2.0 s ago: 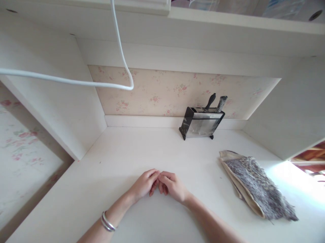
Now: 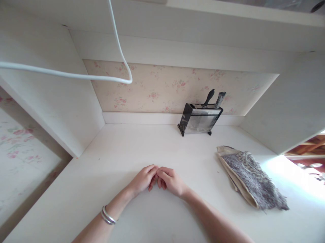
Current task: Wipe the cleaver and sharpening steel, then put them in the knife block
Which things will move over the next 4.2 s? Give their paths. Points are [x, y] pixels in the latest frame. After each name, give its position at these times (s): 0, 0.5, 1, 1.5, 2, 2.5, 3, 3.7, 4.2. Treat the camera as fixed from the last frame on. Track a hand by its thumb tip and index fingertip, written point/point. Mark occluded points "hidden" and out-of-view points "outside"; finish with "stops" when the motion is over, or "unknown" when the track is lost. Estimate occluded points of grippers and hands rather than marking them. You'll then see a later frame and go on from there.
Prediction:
left hand: [159, 167]/[159, 177] [159, 166]/[159, 176] [159, 167]/[159, 177] [159, 166]/[159, 176] [159, 166]/[159, 176] [159, 165]/[158, 176] [159, 164]/[158, 174] [158, 160]/[157, 170] [157, 161]/[156, 170]
right hand: [158, 170]/[159, 181] [158, 170]/[159, 182] [158, 170]/[158, 182] [158, 170]/[159, 182] [158, 170]/[159, 181] [158, 169]/[159, 181] [157, 167]/[159, 179] [156, 165]/[156, 176] [155, 166]/[155, 175]

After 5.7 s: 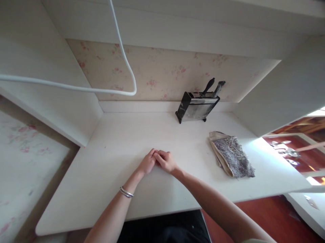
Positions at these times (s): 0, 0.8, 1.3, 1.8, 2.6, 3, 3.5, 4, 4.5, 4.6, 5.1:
steel cleaver with dark handle: [217, 90] [217, 90] [217, 90] [221, 86] [165, 122] [118, 151] [103, 162] [108, 164] [110, 163] stops
left hand: [158, 153]/[159, 157] [161, 153]/[162, 156] [162, 153]/[161, 158] [162, 153]/[160, 160] [159, 156]/[159, 163] [156, 186]/[156, 195] [154, 191]/[158, 179] [152, 192]/[155, 178] [173, 163]/[174, 171] [199, 132]/[198, 134] [216, 86]/[210, 83]
right hand: [156, 154]/[158, 161] [178, 164]/[176, 159] [220, 97]/[225, 94] [221, 81]/[222, 85] unknown

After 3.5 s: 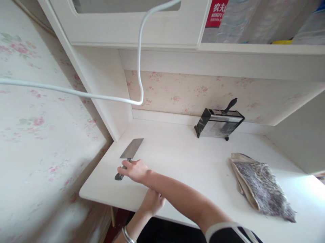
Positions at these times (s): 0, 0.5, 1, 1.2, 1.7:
left hand: [165, 192]/[170, 183] [163, 193]/[167, 182] [186, 169]/[186, 177] [214, 145]/[213, 147] [238, 106]/[232, 103]
right hand: [126, 170]/[122, 170] [133, 178]/[129, 175] [205, 175]/[201, 175] [212, 184]/[208, 183] [210, 180]/[207, 180]

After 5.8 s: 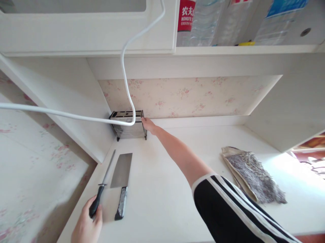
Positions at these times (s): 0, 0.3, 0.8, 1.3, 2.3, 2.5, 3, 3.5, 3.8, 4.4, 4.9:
gray patterned cloth: [252, 175] [252, 175] [242, 172] [155, 179] [145, 181] stops
left hand: [100, 205]/[96, 198] [100, 205]/[96, 196] [102, 205]/[96, 194] [101, 208]/[95, 198] [178, 208]/[168, 221] [191, 207]/[181, 217] [189, 204]/[180, 217] stops
right hand: [141, 117]/[141, 120] [176, 145]/[174, 139] [263, 198]/[247, 179] [171, 191]/[162, 184] [189, 187]/[192, 194] stops

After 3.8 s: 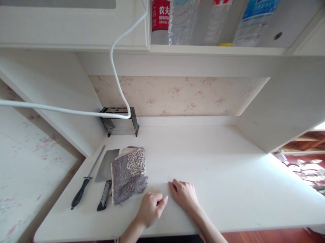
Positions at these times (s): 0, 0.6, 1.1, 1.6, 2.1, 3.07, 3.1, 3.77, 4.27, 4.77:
left hand: [166, 196]/[157, 207] [166, 196]/[156, 207] [166, 196]/[157, 207] [166, 197]/[158, 208] [166, 197]/[159, 207] [167, 191]/[163, 202] [168, 191]/[163, 202] [168, 202]/[164, 211] [169, 202]/[165, 211] [175, 179]/[173, 189]
right hand: [172, 182]/[175, 189] [172, 182]/[175, 189] [172, 183]/[175, 189] [172, 182]/[175, 189] [172, 182]/[175, 189] [169, 177]/[170, 166] [169, 177]/[170, 166] [169, 181]/[170, 167] [169, 180]/[170, 167] [173, 169]/[173, 162]

